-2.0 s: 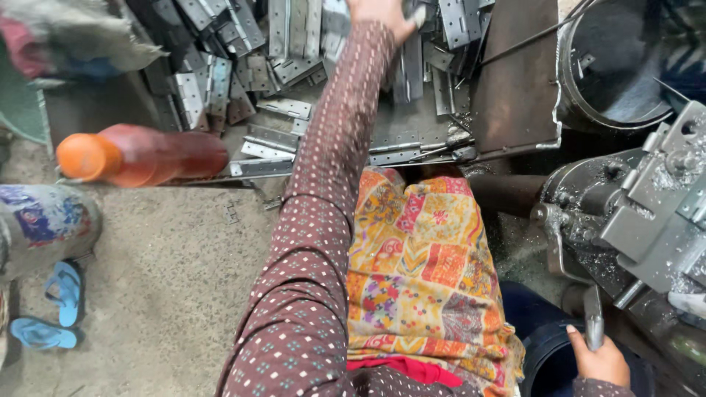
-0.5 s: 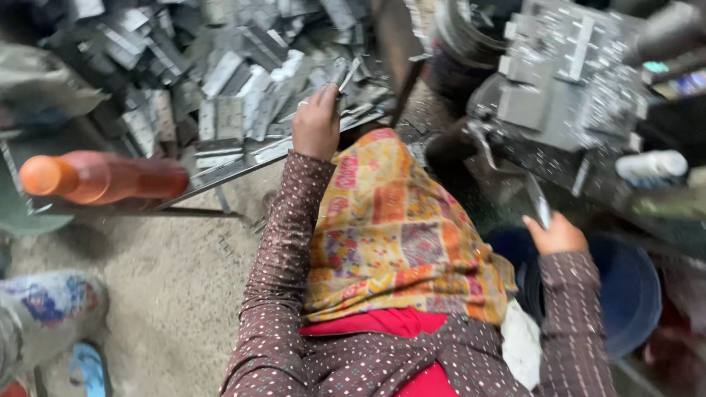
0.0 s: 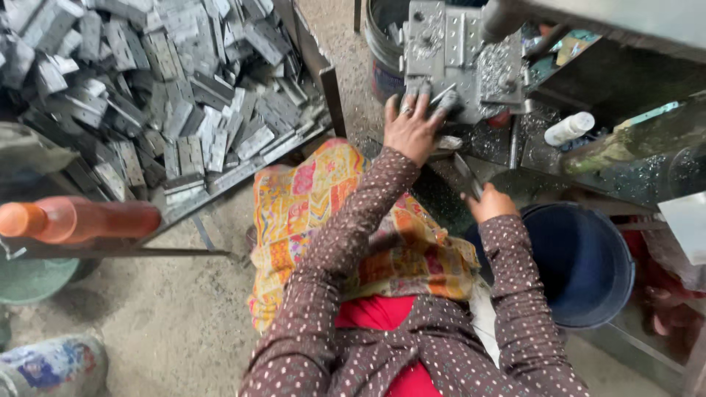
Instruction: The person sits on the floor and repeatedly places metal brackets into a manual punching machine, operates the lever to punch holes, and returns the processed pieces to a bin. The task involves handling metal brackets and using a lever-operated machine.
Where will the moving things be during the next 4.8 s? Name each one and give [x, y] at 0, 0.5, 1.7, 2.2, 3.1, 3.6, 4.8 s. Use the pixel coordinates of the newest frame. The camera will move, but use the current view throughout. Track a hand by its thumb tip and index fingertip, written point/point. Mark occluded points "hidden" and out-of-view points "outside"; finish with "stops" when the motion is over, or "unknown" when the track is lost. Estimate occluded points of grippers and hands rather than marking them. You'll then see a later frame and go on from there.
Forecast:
bent metal lever handle: [463, 170] [463, 171] [453, 180] [455, 179] [455, 183] [459, 173] [451, 179]
steel hinge with holes: [462, 39] [462, 39] [451, 21] hidden hidden hidden hidden
steel hinge with holes: [441, 97] [456, 106] [456, 68] [458, 57] [454, 53] [465, 121] [454, 79]
left hand: [440, 132]/[449, 97] [450, 136]/[450, 107] [449, 96]/[448, 88] [450, 84]/[446, 82] [455, 82]/[450, 72] [449, 136]/[455, 123] [451, 106]/[445, 89]
right hand: [466, 195]/[485, 194] [464, 196]/[485, 189] [451, 204]/[467, 198] [455, 201]/[472, 200] [452, 208]/[469, 206] [458, 195]/[478, 192] [453, 201]/[467, 200]

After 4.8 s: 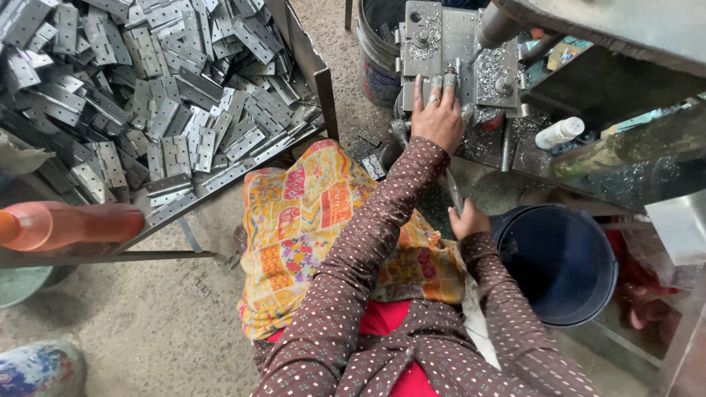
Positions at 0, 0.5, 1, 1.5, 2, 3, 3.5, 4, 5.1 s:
bent metal lever handle: [450, 183] [458, 174] [461, 174] [457, 184] [454, 179] [461, 161] [469, 160] [463, 172] [460, 179]
steel hinge with holes: [459, 84] [459, 69] [462, 61] [462, 57] [462, 39] stops
steel hinge with holes: hidden hidden hidden hidden hidden [200, 137] [203, 132] [426, 73] [458, 90]
left hand: [455, 112]/[450, 93] [455, 95]/[453, 80] [458, 97]/[465, 87] [455, 101]/[453, 89] [451, 106]/[447, 109] [211, 154]/[202, 144] [204, 147]/[181, 136] [413, 98]/[410, 75] [454, 113]/[447, 92]
right hand: [451, 205]/[465, 204] [457, 202]/[474, 198] [462, 208]/[480, 203] [453, 210]/[470, 209] [450, 206]/[463, 205] [465, 199]/[478, 204] [470, 195]/[485, 194] [463, 200]/[484, 195] [459, 206]/[479, 205]

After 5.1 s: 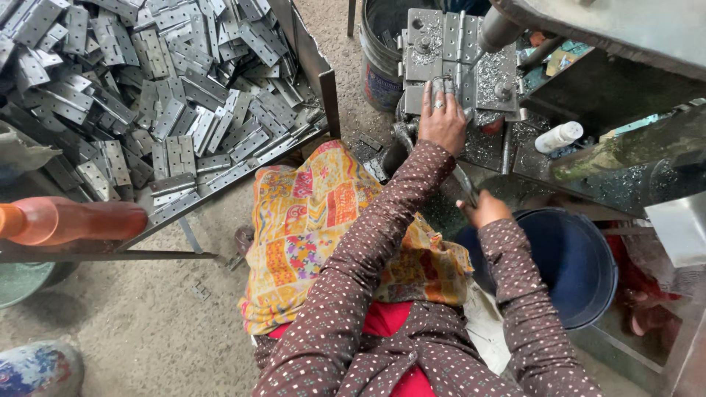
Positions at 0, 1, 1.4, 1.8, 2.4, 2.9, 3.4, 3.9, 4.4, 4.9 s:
steel hinge with holes: [459, 87] [462, 73] [459, 61] [461, 63] [459, 54] [476, 129] [446, 85] [460, 87] [459, 89] [460, 63]
left hand: [455, 111]/[448, 90] [457, 105]/[451, 90] [455, 85]/[455, 69] [453, 94]/[451, 88] [455, 86]/[452, 77] [467, 136]/[471, 121] [434, 105]/[429, 79] [454, 116]/[450, 96] [455, 120]/[452, 105] [452, 104]/[452, 96]
right hand: [460, 204]/[480, 203] [448, 214]/[463, 211] [456, 209]/[474, 209] [459, 209]/[474, 207] [458, 207]/[474, 208] [461, 200]/[478, 199] [459, 200]/[478, 199] [460, 202]/[479, 203] [452, 210]/[468, 208] [450, 206]/[465, 203]

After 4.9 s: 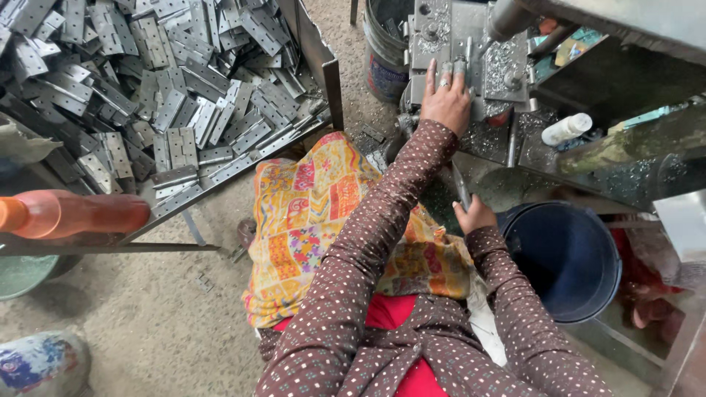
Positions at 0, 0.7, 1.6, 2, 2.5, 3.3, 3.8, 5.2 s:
bent metal lever handle: [458, 179] [458, 180] [468, 186] [466, 164] [466, 166] [468, 175] [461, 180] [457, 185]
steel hinge with holes: [468, 62] [470, 55] [467, 44] [467, 44] [467, 44] [467, 44] [470, 28] [469, 22]
steel hinge with holes: hidden hidden hidden [195, 115] [214, 106] [467, 99] [468, 79] [468, 70]
left hand: [459, 103]/[459, 96] [461, 99]/[463, 99] [393, 121]/[398, 97] [211, 131]/[200, 115] [207, 113]/[200, 99] [460, 133]/[460, 109] [460, 111]/[458, 98] [460, 100]/[459, 91]
right hand: [452, 206]/[467, 204] [455, 206]/[468, 204] [456, 204]/[479, 207] [468, 203]/[485, 206] [468, 202]/[484, 206] [462, 202]/[484, 201] [459, 205]/[474, 205] [450, 207]/[465, 208]

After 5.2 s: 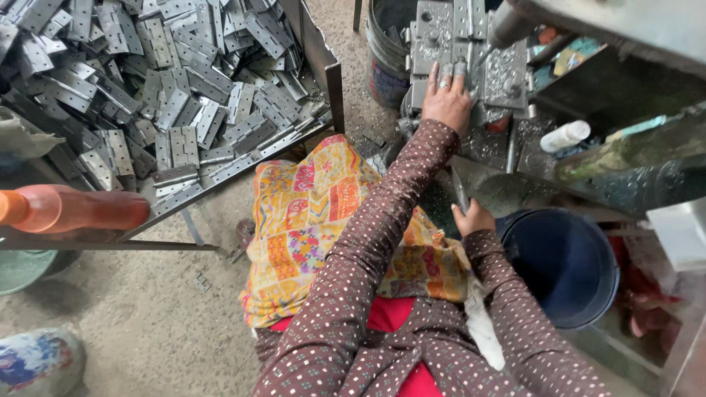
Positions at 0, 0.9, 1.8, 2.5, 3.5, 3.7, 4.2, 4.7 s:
bent metal lever handle: [457, 183] [463, 177] [452, 181] [473, 167] [468, 168] [466, 170] [464, 176] [464, 170]
steel hinge with holes: [469, 66] [471, 55] [469, 40] [483, 110] [467, 81] [456, 88] [471, 92] [469, 74]
left hand: [460, 97]/[460, 87] [460, 92]/[457, 96] [464, 78]/[457, 82] [471, 135]/[474, 119] [466, 102]/[445, 78] [437, 113]/[430, 93] [479, 120]/[460, 109] [459, 99]/[458, 85]
right hand: [450, 205]/[465, 205] [462, 205]/[478, 203] [452, 205]/[466, 202] [477, 186]/[496, 180] [468, 197]/[486, 189] [465, 198]/[485, 191] [463, 200]/[482, 195] [467, 200]/[481, 198]

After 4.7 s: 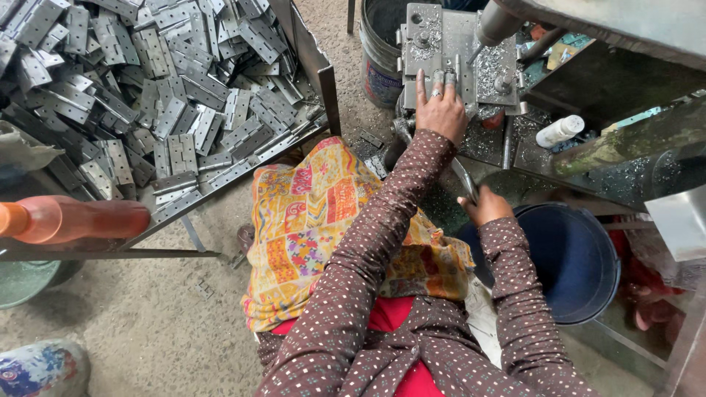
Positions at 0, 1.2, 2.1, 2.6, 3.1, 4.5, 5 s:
bent metal lever handle: [461, 173] [463, 175] [453, 185] [459, 181] [462, 168] [468, 157] [470, 159]
steel hinge with holes: [459, 79] [461, 79] [458, 71] [460, 59] [460, 46] [440, 44] [440, 44]
left hand: [451, 104]/[449, 90] [451, 116]/[452, 112] [452, 105]/[451, 106] [457, 94]/[452, 101] [451, 99]/[452, 101] [205, 131]/[200, 124] [204, 127]/[198, 118]
right hand: [465, 204]/[479, 201] [461, 203]/[481, 200] [451, 207]/[466, 201] [458, 207]/[475, 203] [462, 206]/[482, 202] [472, 196]/[488, 198] [473, 199]/[487, 201]

